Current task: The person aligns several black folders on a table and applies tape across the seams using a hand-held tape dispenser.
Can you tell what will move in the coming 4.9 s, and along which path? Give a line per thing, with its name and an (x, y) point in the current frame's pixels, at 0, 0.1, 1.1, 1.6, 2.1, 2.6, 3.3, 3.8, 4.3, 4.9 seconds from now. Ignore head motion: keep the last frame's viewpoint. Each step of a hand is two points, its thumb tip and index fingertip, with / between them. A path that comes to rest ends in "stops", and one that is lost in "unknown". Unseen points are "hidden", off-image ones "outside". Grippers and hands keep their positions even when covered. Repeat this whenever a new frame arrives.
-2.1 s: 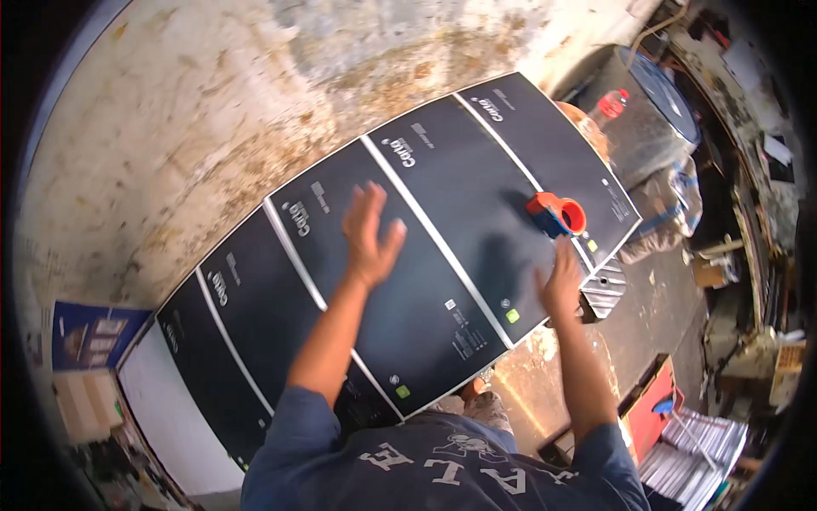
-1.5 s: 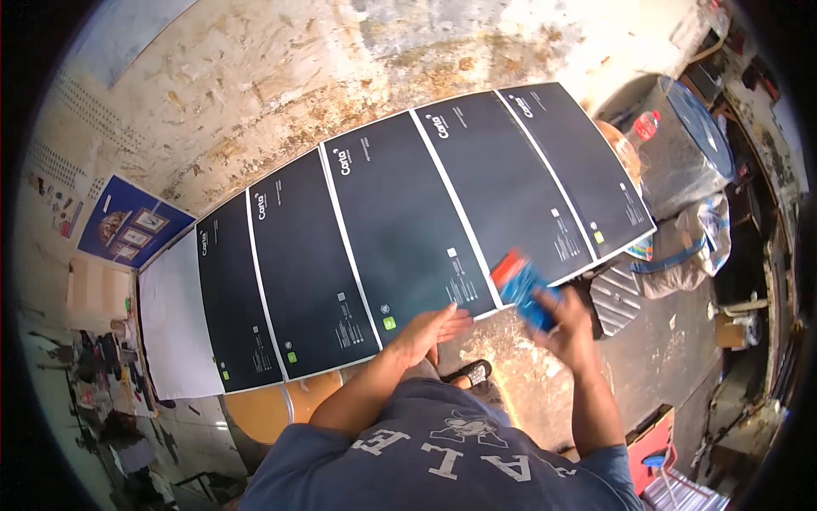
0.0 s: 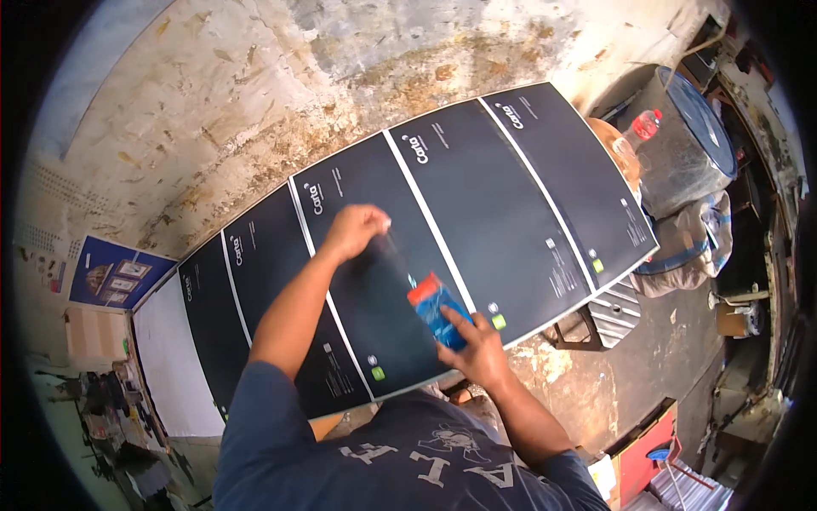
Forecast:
orange and blue tape dispenser: (438, 310) (429, 248) (411, 181) (410, 181) (408, 176) (427, 212) (502, 370) (500, 385) (501, 378) (560, 452)
left hand: (390, 223)/(388, 223) (386, 172)/(384, 174) (392, 135)/(393, 124) (396, 173)/(398, 160) (407, 165)/(401, 142) (414, 173)/(402, 141) (456, 231)/(457, 206) (490, 344)/(499, 310) (487, 347)/(501, 317) (487, 346)/(479, 333)
right hand: (440, 345)/(447, 306) (428, 284)/(435, 244) (409, 201)/(421, 179) (409, 201)/(421, 179) (408, 195)/(416, 175) (427, 236)/(433, 214) (494, 402)/(501, 371) (492, 410)/(496, 382) (495, 389)/(501, 368) (554, 445)/(558, 436)

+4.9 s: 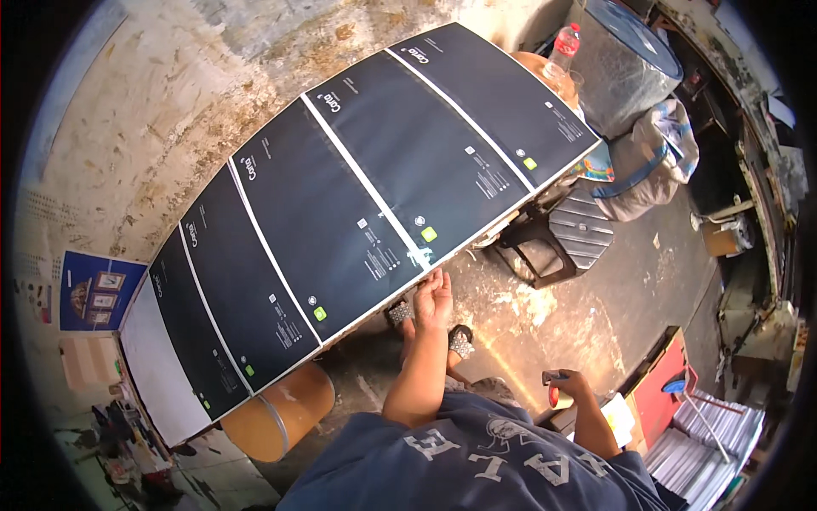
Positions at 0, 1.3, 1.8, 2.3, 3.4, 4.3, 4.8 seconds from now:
orange and blue tape dispenser: (557, 391) (453, 175) stops
black Carta folder sheet: (498, 100) (498, 100) (498, 100) (498, 100) (474, 90) (476, 91) (464, 73)
black Carta folder sheet: (419, 153) (419, 153) (419, 153) (417, 127) (390, 152) (405, 149) (400, 144)
black Carta folder sheet: (327, 215) (327, 215) (327, 215) (321, 211) (316, 218) (312, 207) (308, 206)
left hand: (438, 278)/(427, 266) (350, 319)/(334, 292) (349, 324)/(336, 298) (288, 214)/(266, 201) (277, 199)/(258, 182) (357, 108)/(339, 93) (320, 126)/(309, 110)
right hand: (548, 384)/(552, 375) (325, 163)/(339, 135) (299, 122)/(316, 100) (300, 122)/(317, 101) (339, 331)/(360, 296) (383, 283)/(398, 254) (382, 281)/(399, 253)

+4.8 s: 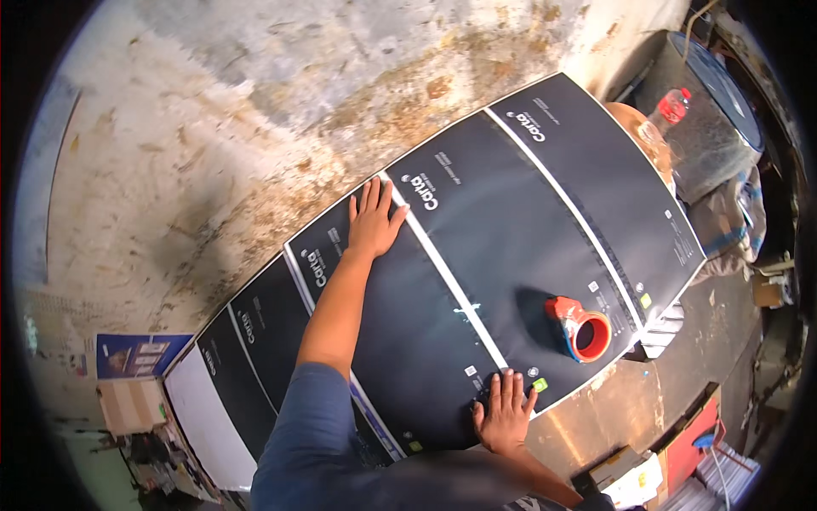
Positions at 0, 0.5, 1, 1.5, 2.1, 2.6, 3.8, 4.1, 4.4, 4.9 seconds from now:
black Carta folder sheet: (605, 185) (600, 233) stops
black Carta folder sheet: (396, 319) (420, 319) stops
black Carta folder sheet: (281, 351) (311, 391) (310, 394) (312, 386) (312, 388) (319, 393) (317, 385) (315, 380) (319, 382) (322, 386)
left hand: (405, 210)/(387, 182) (312, 336)/(296, 308) (322, 377)/(306, 349) (329, 382)/(313, 354) (323, 319)/(309, 287) (328, 295)/(325, 265) (330, 298)/(326, 269) (330, 295)/(319, 262) (335, 291)/(325, 262) (329, 289)/(315, 255)
right hand: (477, 406)/(498, 377) (487, 417)/(513, 399) (416, 458)/(419, 461) (427, 450)/(430, 457) (425, 452)/(429, 459) (421, 460)/(441, 461) (427, 460)/(435, 453) (429, 460)/(437, 453) (430, 461)/(441, 454) (422, 456)/(436, 458)

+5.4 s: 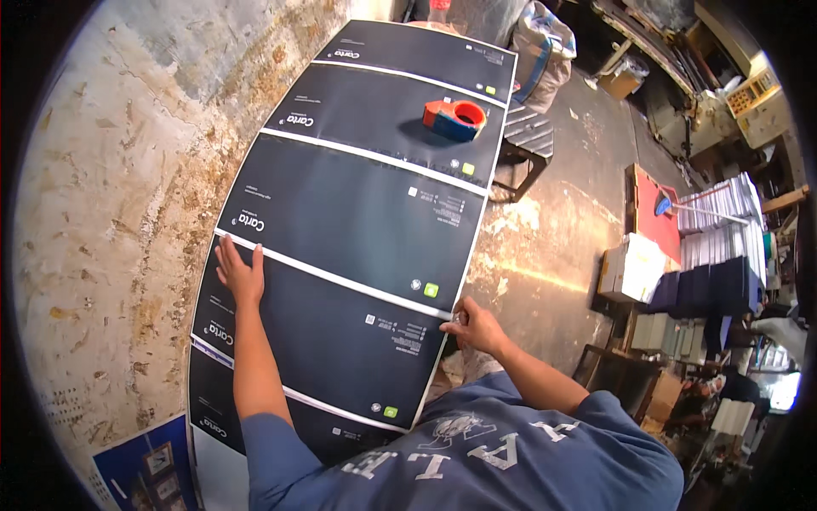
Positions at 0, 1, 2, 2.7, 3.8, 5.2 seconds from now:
orange and blue tape dispenser: (454, 120) (471, 329) (317, 286) (295, 266) (312, 272) (457, 327)
left hand: (259, 250)/(227, 237) (402, 347)/(425, 331) (240, 233)/(238, 235) (242, 229)/(238, 224) (283, 244)/(238, 219) (388, 287)/(362, 260)
right hand: (444, 325)/(460, 312) (513, 326)/(474, 317) (346, 306)/(324, 274) (315, 278)/(301, 254) (333, 291)/(318, 265) (473, 351)/(455, 320)

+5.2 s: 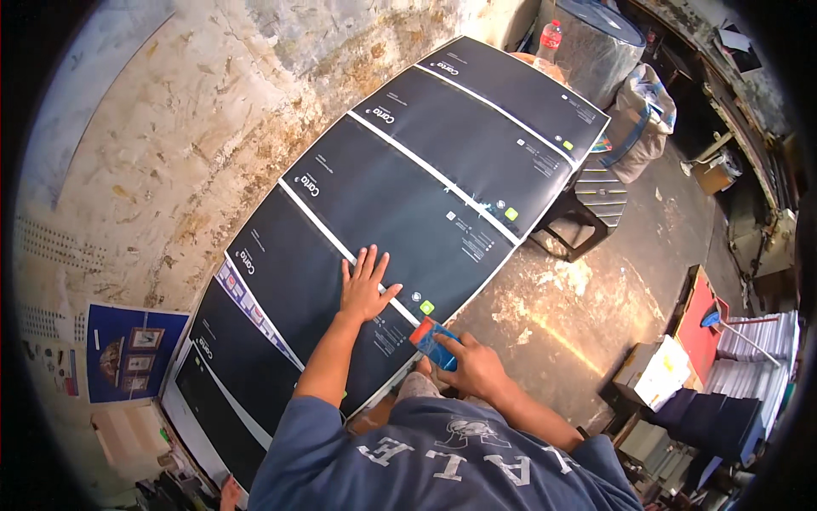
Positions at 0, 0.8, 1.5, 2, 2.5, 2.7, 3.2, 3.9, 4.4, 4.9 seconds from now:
orange and blue tape dispenser: (435, 344) (437, 345) (444, 355) (452, 358) (448, 357) (454, 363) (479, 380) (431, 177) stops
black Carta folder sheet: (398, 211) (398, 211) (398, 211) (398, 211) (398, 211) (398, 211) (398, 211) (398, 211) (385, 232) (382, 213)
black Carta folder sheet: (313, 287) (313, 287) (313, 287) (313, 287) (313, 287) (313, 287) (313, 287) (313, 287) (317, 255) (327, 250)
right hand: (441, 372)/(438, 337) (432, 381)/(430, 342) (449, 386)/(446, 353) (457, 384)/(461, 340) (461, 388)/(448, 348) (464, 398)/(456, 363) (467, 380)/(472, 363) (446, 207)/(437, 178) (594, 126)/(606, 123) (588, 135)/(586, 135)

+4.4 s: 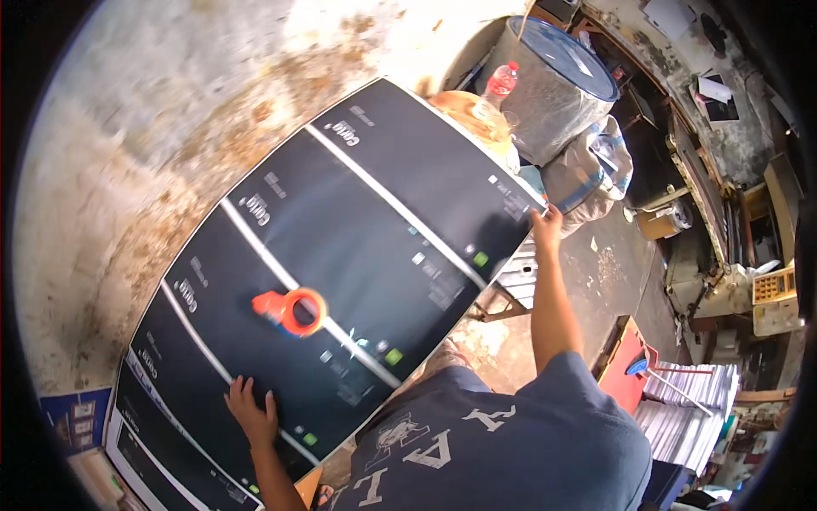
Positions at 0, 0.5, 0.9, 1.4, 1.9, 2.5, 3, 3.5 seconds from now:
black Carta folder sheet: (355, 253) (334, 252) (341, 258) (336, 261) (344, 267) (339, 256) (340, 258) (341, 251)
black Carta folder sheet: (266, 342) (251, 345) (253, 329) (247, 335) (257, 343) (260, 345) (259, 348) (253, 327)
black Carta folder sheet: (198, 390) (203, 398) (214, 400) (208, 403) (217, 410) (227, 408) (228, 412) (210, 398)
left hand: (272, 397)/(250, 380) (313, 374)/(282, 380) (315, 373)/(284, 379) (316, 373)/(284, 376) (325, 375)/(292, 378) unknown
right hand: (522, 213)/(538, 206) (511, 229)/(510, 224) (493, 254)/(485, 252) (476, 278)/(469, 273) (480, 286)/(471, 282) (475, 264)/(469, 264) stops

